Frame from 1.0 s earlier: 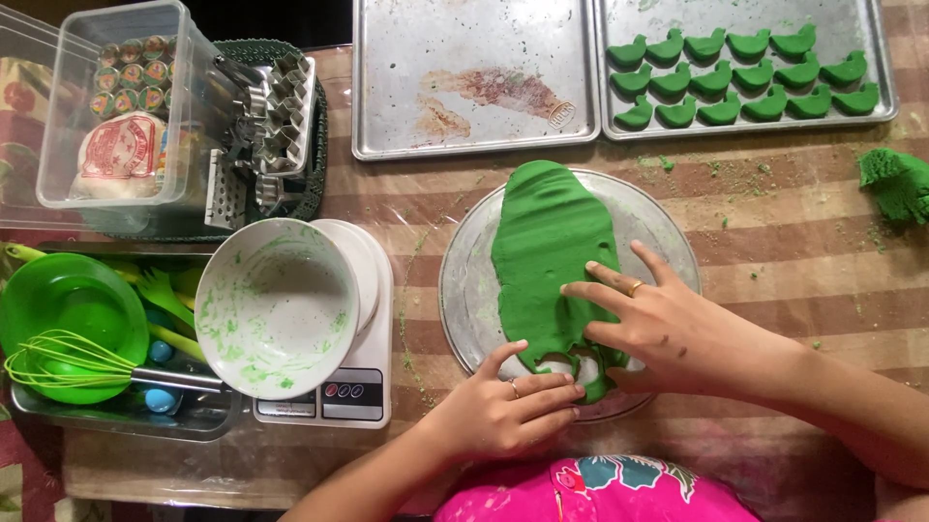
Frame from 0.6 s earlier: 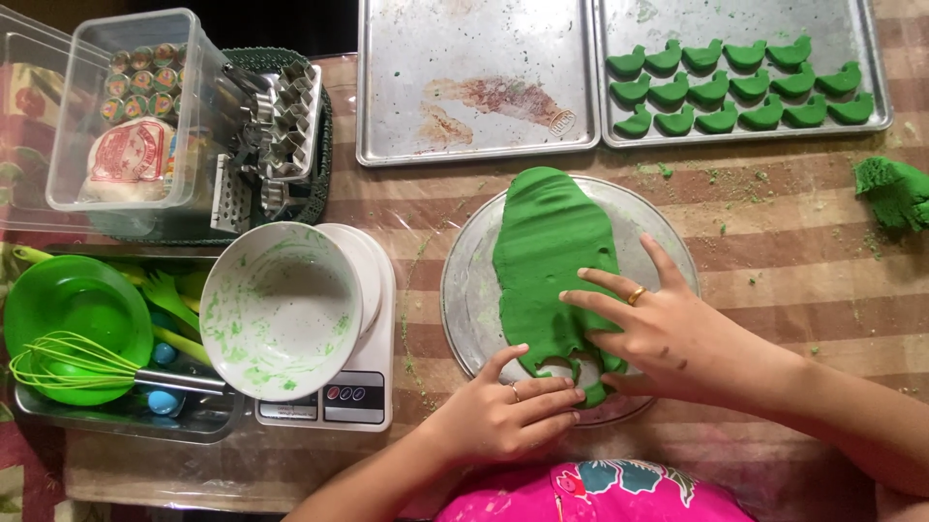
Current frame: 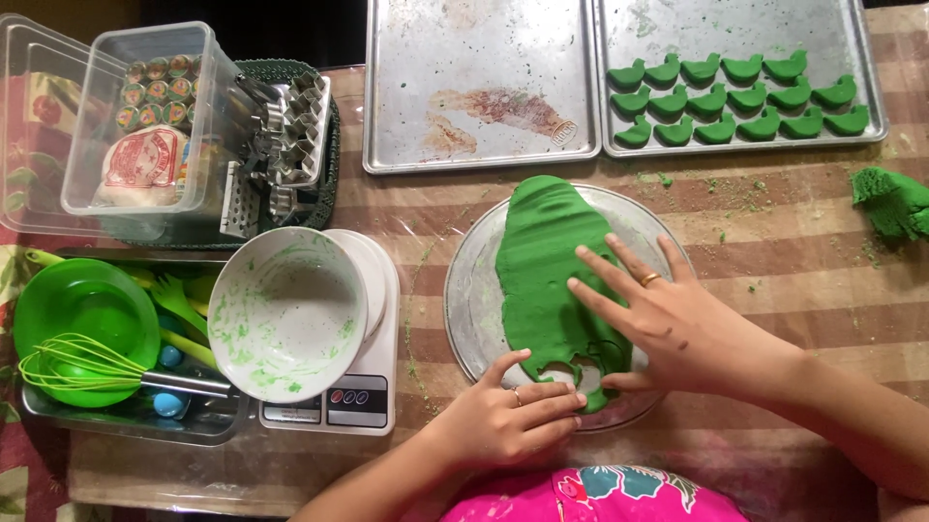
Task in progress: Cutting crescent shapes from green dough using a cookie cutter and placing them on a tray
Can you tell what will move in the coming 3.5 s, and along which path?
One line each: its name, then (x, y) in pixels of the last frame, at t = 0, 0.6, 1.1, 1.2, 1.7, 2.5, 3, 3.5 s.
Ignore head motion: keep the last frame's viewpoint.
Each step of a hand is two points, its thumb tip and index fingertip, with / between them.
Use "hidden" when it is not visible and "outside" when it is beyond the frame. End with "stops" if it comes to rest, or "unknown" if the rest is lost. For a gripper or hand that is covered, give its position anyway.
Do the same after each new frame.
round metal plate: (570, 306) (570, 306) (570, 306) (570, 306) (570, 306) (579, 323) (582, 321) (564, 288)
rolled green dough sheet: (560, 284) (560, 284) (560, 284) (560, 284) (560, 284) (564, 301) (568, 299) (551, 267)
left hand: (565, 426)/(576, 422) (559, 424)/(575, 417) (566, 427)/(570, 421) (567, 423)/(570, 419) (566, 429)/(570, 423) (570, 421)/(578, 391) (569, 418)/(578, 387) (546, 379)/(558, 349)
right hand: (609, 388)/(573, 285) (605, 391)/(576, 276) (603, 389)/(574, 298) (603, 382)/(577, 316) (612, 377)/(595, 341) (615, 373)/(601, 363) (632, 399)/(602, 360) (599, 363)/(578, 323)

